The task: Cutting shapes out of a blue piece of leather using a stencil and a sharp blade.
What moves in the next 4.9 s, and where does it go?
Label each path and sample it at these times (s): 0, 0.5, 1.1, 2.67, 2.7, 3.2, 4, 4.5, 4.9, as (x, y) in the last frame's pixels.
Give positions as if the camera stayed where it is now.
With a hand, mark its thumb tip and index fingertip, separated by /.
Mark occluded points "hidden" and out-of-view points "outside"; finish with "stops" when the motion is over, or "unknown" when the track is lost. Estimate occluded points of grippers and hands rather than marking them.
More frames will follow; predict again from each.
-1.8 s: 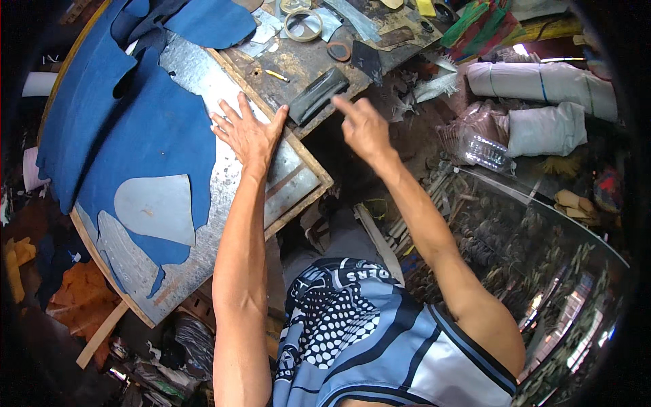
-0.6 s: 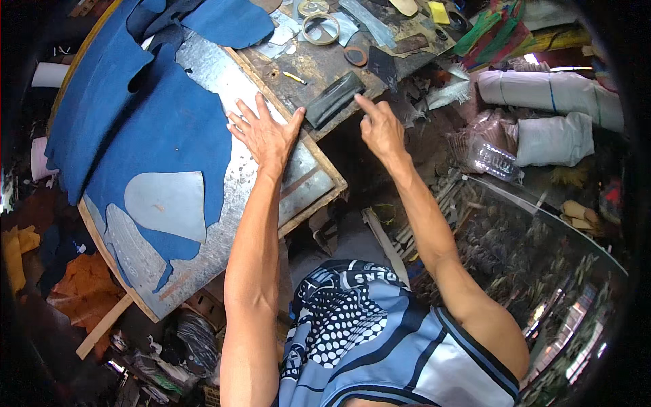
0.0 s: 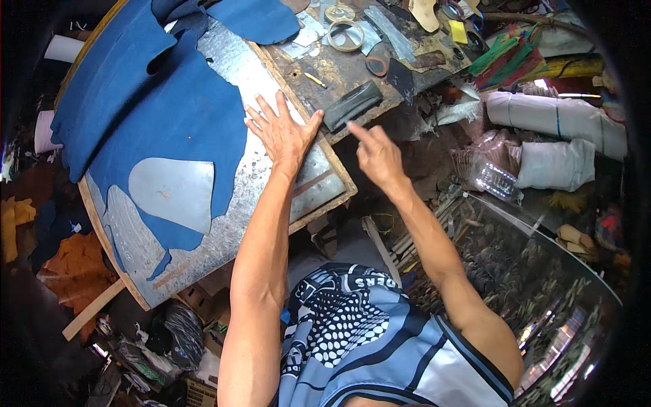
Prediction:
leather cutting knife: (359, 137) (367, 130) (383, 117) (365, 131) (365, 130) (391, 121) (372, 126) (357, 138) (364, 131)
right hand: (366, 141)/(358, 122) (375, 134)/(366, 115) (382, 128)/(375, 107) (384, 126)/(376, 108) (380, 129)/(372, 111) (386, 122)/(388, 102) (372, 123)/(372, 108) (358, 132)/(358, 117) (357, 137)/(356, 120)

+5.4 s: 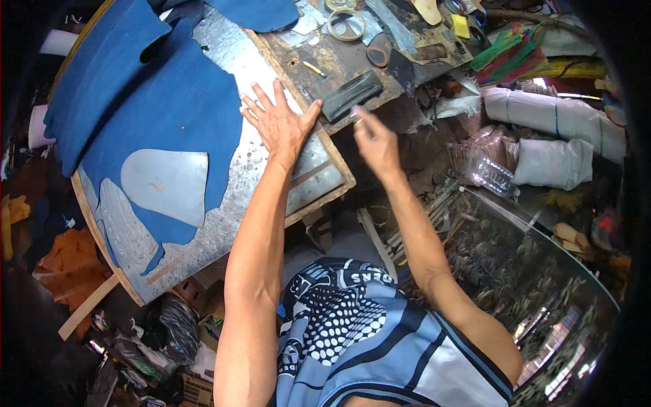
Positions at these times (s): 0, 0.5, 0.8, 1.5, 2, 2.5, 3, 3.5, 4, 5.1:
leather cutting knife: (359, 122) (416, 99) (410, 111) (417, 107) (413, 109) (414, 118) (336, 175) (216, 228) (188, 232) (225, 157)
right hand: (355, 128)/(355, 113) (415, 100)/(413, 83) (412, 113)/(409, 98) (415, 104)/(418, 92) (409, 109)/(409, 94) (415, 104)/(409, 101) (338, 182)/(332, 156) (225, 233)/(205, 218) (196, 237)/(176, 223) (219, 167)/(218, 149)

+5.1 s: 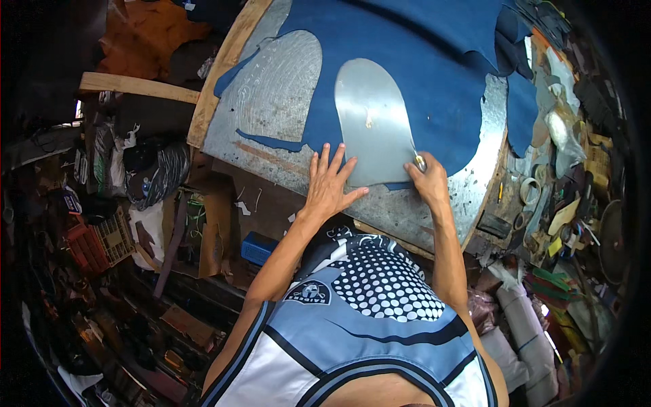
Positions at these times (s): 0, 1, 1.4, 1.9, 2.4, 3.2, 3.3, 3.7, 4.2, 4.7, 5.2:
leather cutting knife: (420, 163) (462, 256) (511, 190) (543, 189) (485, 141) (431, 193) (447, 197) (436, 185) (451, 160) (431, 156) (423, 154)
rounded stencil, silver on one side and tan on the other: (373, 122) (424, 146) (374, 139) (418, 146) (418, 146) (418, 146) (432, 148) (430, 146) (415, 125) (396, 122) (393, 119)
rounded blue leather cutout: (521, 112) (521, 112) (535, 136) (555, 155) (449, 72) (305, 109) (311, 109) (309, 105) (299, 97) stops
thin blue leather scrap strip: (273, 142) (273, 142) (273, 142) (273, 142) (273, 142) (273, 142) (273, 142) (273, 142) (273, 142) (307, 162) (338, 181)
left hand: (363, 191)/(352, 158) (386, 142)/(396, 141) (349, 113)/(357, 115) (385, 127)/(379, 122) (367, 171)/(373, 179) (287, 143)/(270, 121) (285, 145)/(268, 123) (291, 149)/(280, 129) (352, 170)/(356, 149) (351, 166)/(347, 153) (360, 150)/(360, 123)
right hand: (411, 163)/(420, 152) (490, 236)/(480, 224) (526, 177)/(522, 176) (556, 171)/(553, 175) (519, 90)/(513, 105) (420, 183)/(439, 177) (434, 184)/(461, 182) (422, 181)/(456, 172) (438, 156)/(446, 147) (423, 152)/(430, 141) (417, 152)/(424, 139)

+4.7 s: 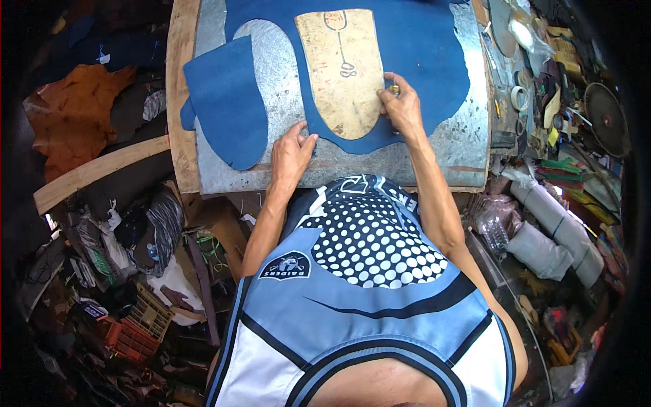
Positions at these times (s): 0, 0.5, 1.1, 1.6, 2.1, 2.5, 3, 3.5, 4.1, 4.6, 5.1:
leather cutting knife: (394, 91) (384, 91) (381, 113) (396, 124) (394, 120) (381, 149) (381, 149) (386, 147) (376, 147) (376, 153) (355, 150)
thin blue leather scrap strip: (290, 159) (309, 159) (303, 163) stops
left hand: (315, 136)/(305, 124) (316, 116)/(304, 89) (316, 115)/(307, 89) (311, 70)/(292, 33) (309, 67)/(293, 29) (310, 67)/(296, 28) (311, 66)/(297, 24) (315, 66)/(302, 25) (305, 65)/(298, 34) (293, 67)/(287, 38) (319, 56)/(312, 46)
right hand: (383, 90)/(386, 76) (377, 92)/(379, 76) (371, 115)/(381, 90) (389, 127)/(393, 102) (386, 121)/(394, 96) (365, 149)/(390, 121) (362, 148)/(391, 119) (366, 147)/(394, 119) (359, 147)/(389, 117) (365, 153)/(382, 125) (352, 154)/(350, 131)

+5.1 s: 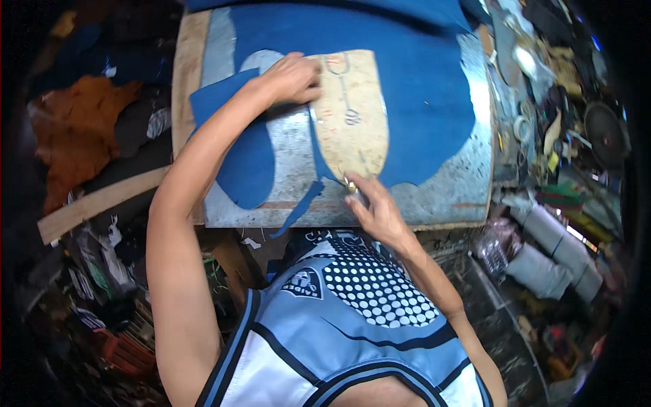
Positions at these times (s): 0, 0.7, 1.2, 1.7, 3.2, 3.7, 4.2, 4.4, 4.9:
leather cutting knife: (355, 191) (311, 75) (308, 71) (311, 74) (334, 165) (344, 179) (347, 182) (348, 182) (359, 192)
left hand: (320, 92)/(313, 80) (353, 17)/(333, 53) (354, 29)/(328, 51) (363, 40)/(334, 51) (324, 101)/(319, 79) (339, 135)/(341, 102) (348, 163)/(357, 111) stops
right hand: (351, 196)/(351, 171) (311, 80)/(313, 67) (308, 77)/(312, 66) (312, 78)/(311, 66) (335, 168)/(337, 154) (346, 183)/(345, 170) (352, 191)/(349, 177) (354, 192)/(350, 178) (364, 198)/(357, 184)

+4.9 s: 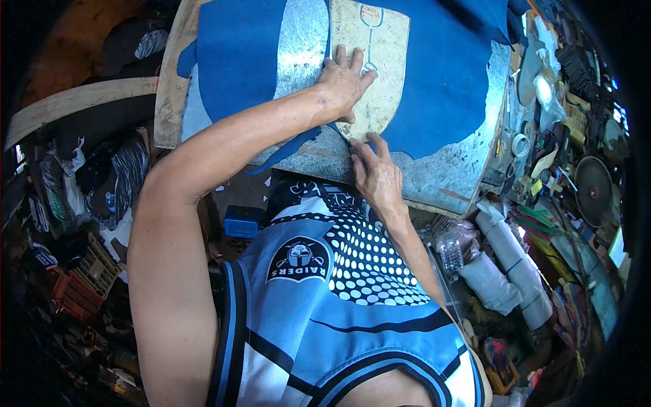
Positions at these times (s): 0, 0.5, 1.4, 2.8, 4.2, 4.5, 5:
leather cutting knife: (354, 151) (362, 152) (381, 143) (378, 184) (413, 50) outside outside
thin blue leather scrap strip: (290, 148) (290, 148) (290, 148) (323, 142) hidden hidden hidden
left hand: (347, 119)/(372, 70) (343, 118)/(371, 70) (342, 117)/(369, 68) (351, 114)/(368, 69) (334, 65)/(328, 37) (334, 71)/(333, 19) (340, 69)/(342, 16)
right hand: (358, 158)/(355, 142) (367, 160)/(361, 144) (392, 151)/(378, 140) (372, 197)/(371, 169) (416, 55)/(415, 39) outside outside

